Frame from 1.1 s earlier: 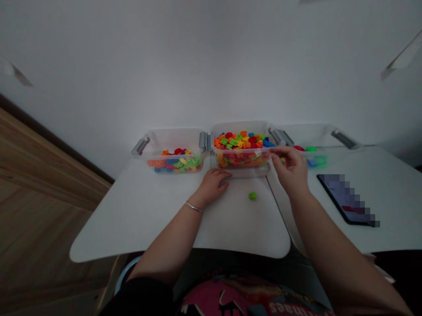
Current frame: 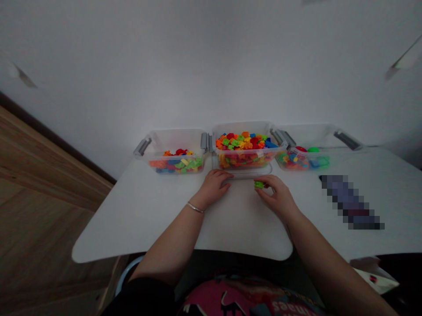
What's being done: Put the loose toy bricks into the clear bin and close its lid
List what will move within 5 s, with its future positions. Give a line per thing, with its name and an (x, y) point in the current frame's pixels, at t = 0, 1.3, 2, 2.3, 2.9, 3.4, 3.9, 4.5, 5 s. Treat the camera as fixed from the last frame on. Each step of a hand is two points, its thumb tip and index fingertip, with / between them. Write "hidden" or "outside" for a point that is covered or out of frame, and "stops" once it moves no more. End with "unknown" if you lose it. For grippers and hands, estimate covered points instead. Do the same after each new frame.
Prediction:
clear bin of colorful toy bricks: (244, 147) (244, 147) (244, 147) (246, 148) (252, 172) (246, 183) (245, 187) (239, 193) (232, 194)
left hand: (229, 185)/(233, 177) (228, 184)/(233, 178) (220, 174)/(218, 157) (225, 171)/(218, 151) (209, 197)/(207, 169) (200, 201)/(200, 182) (185, 196)/(188, 193) (182, 196)/(182, 189) (179, 195)/(182, 184)
right hand: (258, 187)/(255, 182) (282, 136)/(279, 128) (280, 151)/(277, 147) (279, 143)/(271, 146) (291, 171)/(291, 167) (286, 186)/(288, 180) (292, 198)/(286, 184) (301, 199)/(284, 186) (289, 198)/(281, 186)

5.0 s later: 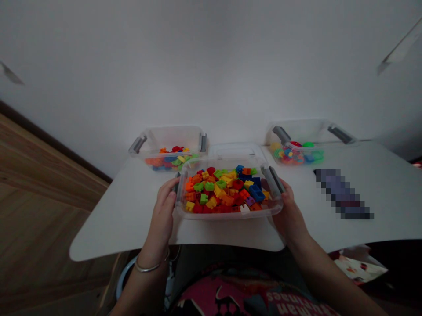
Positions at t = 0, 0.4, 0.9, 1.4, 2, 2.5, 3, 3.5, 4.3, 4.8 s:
clear bin of colorful toy bricks: (227, 189) (214, 186) (185, 184) (185, 184) (185, 184) (185, 184) (185, 184) (188, 184) (199, 195) (199, 195)
white lid with gray handle: (236, 152) (236, 152) (236, 152) (236, 152) (236, 155) (238, 151) (238, 151) (247, 133) (223, 183) (206, 164)
left hand: (175, 191)/(178, 181) (179, 195)/(177, 176) (228, 209)/(233, 192) (229, 209)/(231, 192) (227, 206)/(228, 191) (226, 206)/(229, 192) (225, 204)/(229, 191) (231, 207)/(234, 193) (181, 188)/(175, 169) (158, 177)/(154, 168)

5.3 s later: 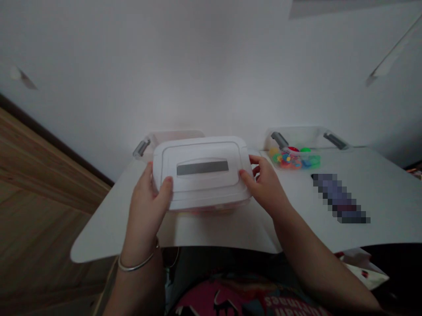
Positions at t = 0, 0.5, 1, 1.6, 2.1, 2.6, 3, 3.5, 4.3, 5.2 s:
clear bin of colorful toy bricks: (204, 196) (211, 198) (241, 200) (242, 200) (242, 199) (242, 199) (241, 198) (240, 197) (239, 197) (221, 198)
white lid with gray handle: (202, 171) (209, 180) (242, 182) (242, 183) (242, 183) (241, 184) (241, 183) (241, 184) (239, 182) (221, 183)
right hand: (242, 171)/(246, 159) (248, 177)/(246, 169) (277, 176)/(278, 172) (274, 175)/(278, 176) (274, 176)/(266, 170) (283, 176)/(272, 162) (282, 171)/(274, 158) (275, 175)/(268, 161) (275, 173)/(272, 160) (262, 176)/(259, 172)

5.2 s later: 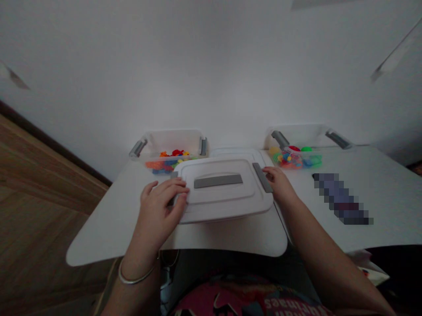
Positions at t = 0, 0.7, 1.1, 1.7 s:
clear bin of colorful toy bricks: (219, 202) (185, 200) (185, 200) (202, 201)
white lid with gray handle: (219, 184) (184, 184) (184, 184) (202, 186)
left hand: (183, 194)/(187, 193) (204, 201)/(209, 187) (204, 201)/(210, 187) (229, 208)/(232, 191)

